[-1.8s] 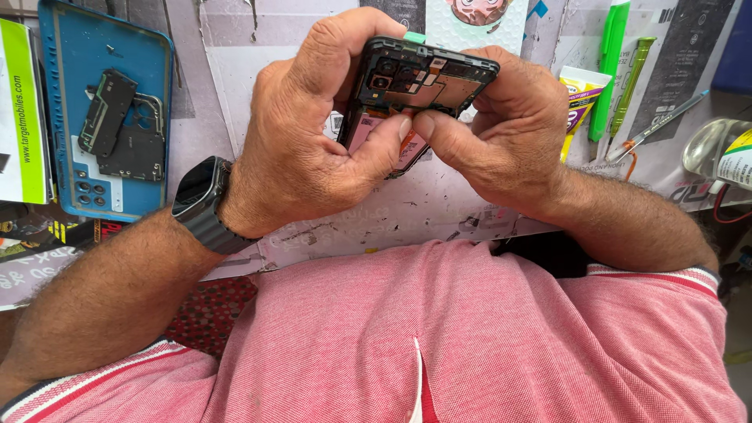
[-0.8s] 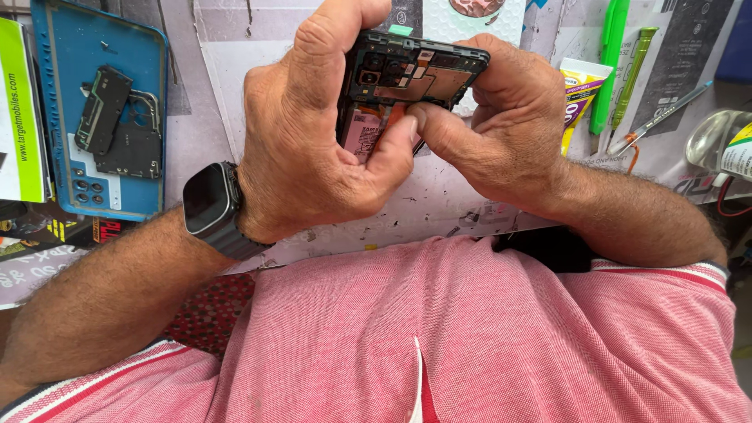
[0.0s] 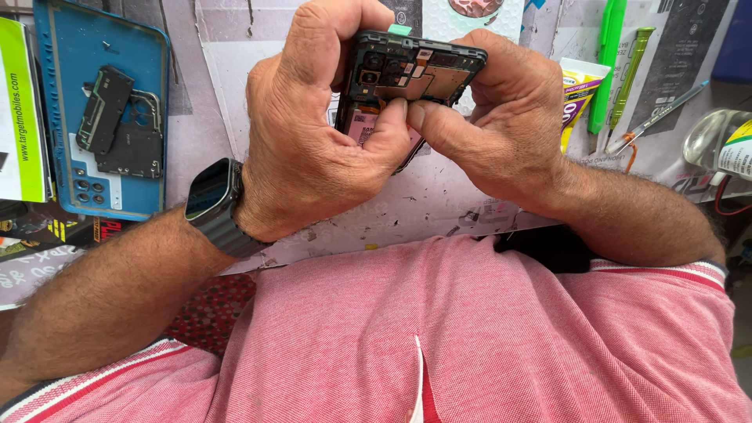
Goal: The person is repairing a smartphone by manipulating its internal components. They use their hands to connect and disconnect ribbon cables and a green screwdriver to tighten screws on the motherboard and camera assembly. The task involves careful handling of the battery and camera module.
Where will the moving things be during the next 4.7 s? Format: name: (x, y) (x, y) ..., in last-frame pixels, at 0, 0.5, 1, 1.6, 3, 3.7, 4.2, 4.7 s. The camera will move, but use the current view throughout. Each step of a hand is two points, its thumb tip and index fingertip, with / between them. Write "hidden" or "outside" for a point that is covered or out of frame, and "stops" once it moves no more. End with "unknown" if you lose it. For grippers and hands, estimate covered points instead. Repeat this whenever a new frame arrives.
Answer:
left hand: (398, 106)/(374, 37) (399, 109)/(375, 41) (398, 108)/(370, 37) (397, 105)/(365, 25) (386, 115)/outside (387, 108)/outside (366, 110)/(378, 12) (373, 110)/(382, 19)
right hand: (413, 112)/(419, 94) (416, 114)/(423, 93) (419, 112)/(423, 89) (420, 119)/(420, 93) (417, 107)/(422, 96) (416, 110)/(425, 98) (423, 104)/(422, 81) (405, 108)/(430, 70)

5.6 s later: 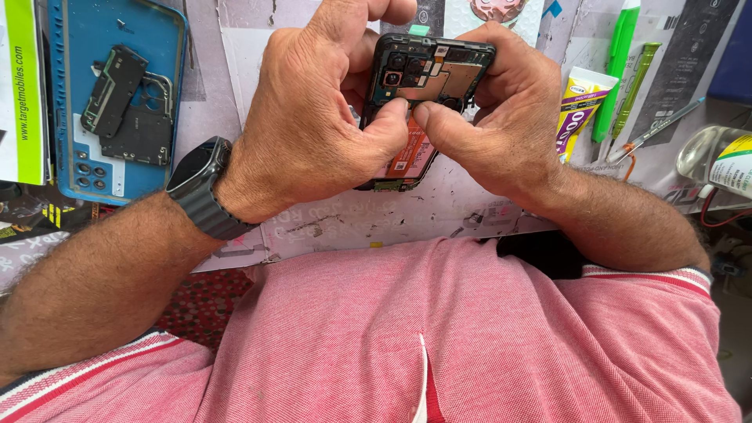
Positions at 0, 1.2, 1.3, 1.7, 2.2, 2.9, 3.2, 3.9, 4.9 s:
left hand: (397, 101)/(411, 7) (400, 101)/(397, 12) (398, 104)/(396, 15) (398, 101)/(396, 12) (390, 104)/outside (399, 102)/(394, 5) (390, 106)/(389, 11) (396, 108)/(394, 3) (394, 110)/(397, 21)

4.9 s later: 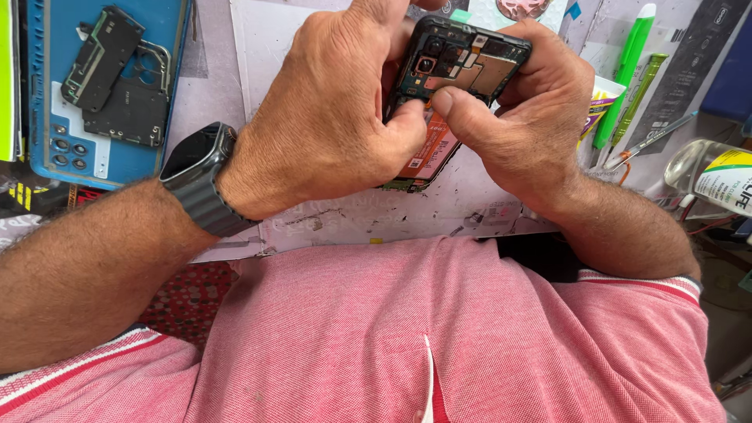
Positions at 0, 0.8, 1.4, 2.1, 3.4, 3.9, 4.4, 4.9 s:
left hand: (417, 97)/outside (421, 94)/(416, 39) (431, 93)/(425, 36) (431, 90)/(407, 56) (418, 94)/outside (415, 101)/outside (422, 97)/outside (414, 91)/outside
right hand: (444, 94)/(471, 61) (451, 90)/(469, 44) (447, 92)/(467, 56) (447, 96)/(461, 52) (450, 90)/(473, 46) (447, 95)/(472, 55) (442, 97)/(471, 55) (462, 103)/(465, 59)

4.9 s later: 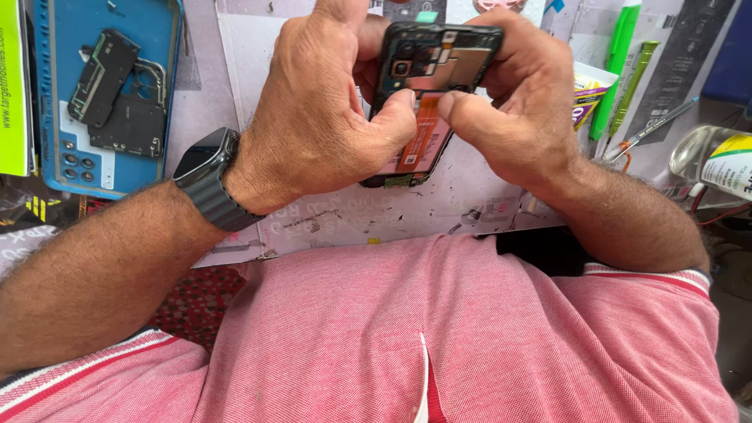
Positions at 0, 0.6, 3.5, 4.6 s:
opened smartphone: (427, 96) (425, 96) (408, 86) (398, 88)
left hand: (399, 90)/outside (412, 88)/outside (380, 79)/(377, 81) (385, 85)/(379, 84)
right hand: (449, 99)/(449, 57) (433, 93)/(441, 42) (450, 76)/(450, 64) (422, 111)/(417, 79)

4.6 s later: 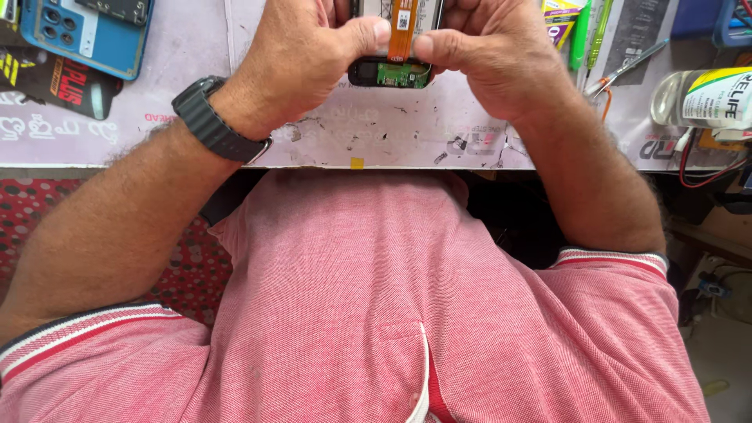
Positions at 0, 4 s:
opened smartphone: (396, 29) (419, 37)
left hand: (385, 27)/(379, 29) (399, 20)/(395, 34)
right hand: (417, 45)/(413, 22) outside

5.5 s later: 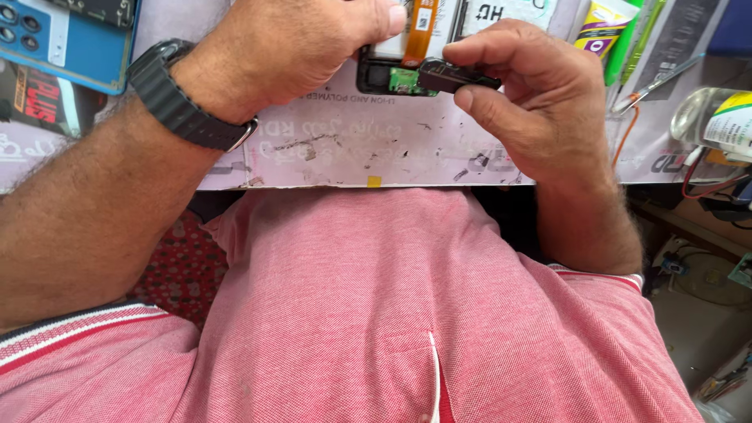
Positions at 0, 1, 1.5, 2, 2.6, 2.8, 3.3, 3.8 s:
opened smartphone: (408, 33) (419, 40) (426, 40) (421, 35) (427, 26) (428, 27) (422, 29) outside
small black speaker cover: (458, 78) (511, 74) (506, 79) (511, 78) (521, 76) (517, 76) (508, 78) hidden
left hand: (397, 22)/(383, 26) (407, 23)/(384, 34) (409, 29)/(382, 38) (408, 17)/(385, 30) (415, 11)/(399, 15) (412, 13)/(397, 19) (407, 16)/(382, 22) outside
right hand: (456, 97)/(452, 51) (546, 72)/(503, 28) (553, 55)/(481, 30) (561, 55)/(498, 38) (434, 101)/(500, 27) (442, 94)/(498, 26) (432, 98)/(484, 31) (492, 53)/(487, 16)

